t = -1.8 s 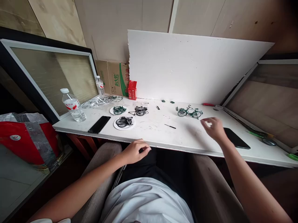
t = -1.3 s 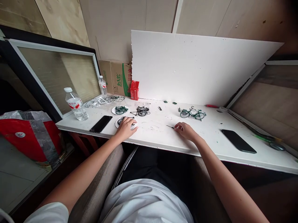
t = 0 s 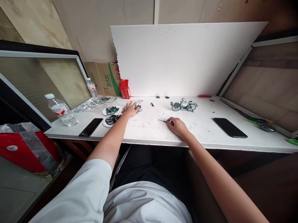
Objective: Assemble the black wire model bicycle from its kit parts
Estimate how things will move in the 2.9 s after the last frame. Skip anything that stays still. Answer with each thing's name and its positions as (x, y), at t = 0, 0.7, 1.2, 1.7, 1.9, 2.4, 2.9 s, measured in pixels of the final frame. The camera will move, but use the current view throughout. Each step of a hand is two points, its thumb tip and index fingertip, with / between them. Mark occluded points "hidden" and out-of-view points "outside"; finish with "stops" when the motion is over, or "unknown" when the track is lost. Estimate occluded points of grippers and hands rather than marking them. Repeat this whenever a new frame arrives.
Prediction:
small black screwdriver: (164, 121) (164, 121) (164, 120) (165, 120) (165, 121) (169, 118) (169, 119)
pile of black model bicycle wheels and parts: (138, 108) (140, 109) (142, 111) (143, 111) (143, 112) (149, 118) (150, 120)
black wire bicycle frame: hidden hidden hidden hidden hidden (136, 118) (141, 121)
left hand: (140, 107)/(137, 102) (143, 110)/(141, 106) (145, 110)/(143, 104) unknown

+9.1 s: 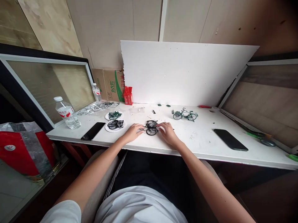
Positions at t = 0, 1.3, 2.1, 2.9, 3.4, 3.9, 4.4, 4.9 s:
left hand: (144, 132)/(146, 130) (141, 128)/(140, 125) (142, 130)/(141, 118) (140, 130)/(139, 117) (140, 130)/(140, 119) (139, 130)/(141, 121) (142, 131)/(139, 126) (141, 128)/(139, 124)
right hand: (160, 129)/(155, 128) (157, 130)/(154, 128) (151, 133)/(148, 132) (156, 130)/(150, 126) (159, 123)/(156, 121) (164, 123)/(161, 120) (161, 130)/(155, 123) (159, 129)/(156, 127)

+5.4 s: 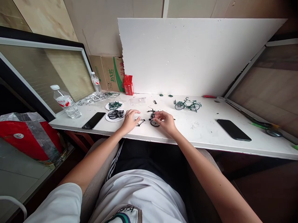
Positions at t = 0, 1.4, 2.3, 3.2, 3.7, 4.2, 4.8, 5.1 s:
black model bicycle front fork: hidden hidden hidden (154, 110) (152, 112) (150, 112) (149, 114) (148, 115)
left hand: (141, 117)/(141, 114) (149, 120)/(149, 117) (146, 116)/(145, 113) (142, 124)/(140, 120) (143, 122)/(140, 118) (146, 117)/(145, 113) (147, 117)/(146, 115) (147, 115)/(147, 116)
right hand: (153, 118)/(154, 114) (164, 121)/(155, 118) (156, 116)/(154, 115) (157, 112)/(158, 111) (156, 114)/(156, 114) (155, 115)/(153, 114) (155, 116)/(153, 115) (152, 118)/(149, 117)

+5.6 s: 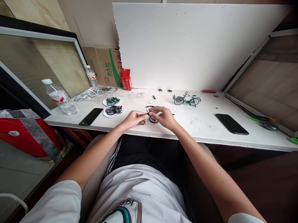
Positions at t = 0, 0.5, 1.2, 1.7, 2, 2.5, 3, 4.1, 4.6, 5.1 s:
black wire bicycle frame: (142, 118) (140, 113) (141, 109) (133, 105) (134, 107) (137, 107) (137, 108) (137, 106) (137, 106) (138, 103)
black model bicycle front fork: (148, 113) (146, 112) (149, 116) (140, 112) (142, 113) (143, 115) (143, 116) (144, 115) (143, 114) (144, 111)
left hand: (150, 115)/(150, 118) (147, 114)/(148, 111) (148, 109)/(150, 114) (137, 108)/(141, 113) (138, 110)/(144, 114) (140, 111)/(145, 117) (141, 111)/(146, 118) (142, 110)/(145, 118) (142, 108)/(146, 116) (142, 106)/(145, 111)
right hand: (149, 113)/(149, 112) (151, 110)/(151, 114) (149, 109)/(150, 111) (151, 118)/(147, 115) (149, 119)/(147, 118) (152, 118)/(149, 112) (152, 118)/(149, 114) (150, 119)/(149, 118) (150, 114)/(150, 113) (149, 111)/(148, 108)

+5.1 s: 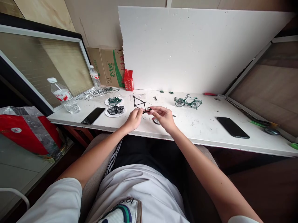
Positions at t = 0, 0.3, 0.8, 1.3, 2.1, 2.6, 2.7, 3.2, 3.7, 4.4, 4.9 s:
black wire bicycle frame: (140, 103) (141, 102) (143, 100) (144, 100) (145, 101) (144, 98) (145, 98) (147, 103) (148, 104) (148, 105) (149, 106)
small black wire stay piece: (149, 110) (149, 112) (150, 114) (149, 114) (148, 115) (149, 114) (149, 114) (154, 114) stops
left hand: (144, 107)/(146, 112) (144, 107)/(147, 113) (145, 109)/(147, 115) (145, 109)/(146, 116) (145, 110)/(146, 116) (145, 109)/(147, 114) (145, 109)/(147, 113) (147, 112)/(149, 118) (147, 114)/(148, 119) (146, 115)/(145, 119) (148, 120)/(146, 124)
right hand: (151, 111)/(150, 109) (149, 115)/(149, 109) (150, 117)/(152, 114) (150, 117)/(152, 114) (149, 117)/(151, 115) (150, 116)/(152, 113) (150, 116)/(152, 114) (158, 108)/(160, 107) (157, 109)/(158, 107) (156, 113)/(156, 110) (157, 114)/(153, 113)

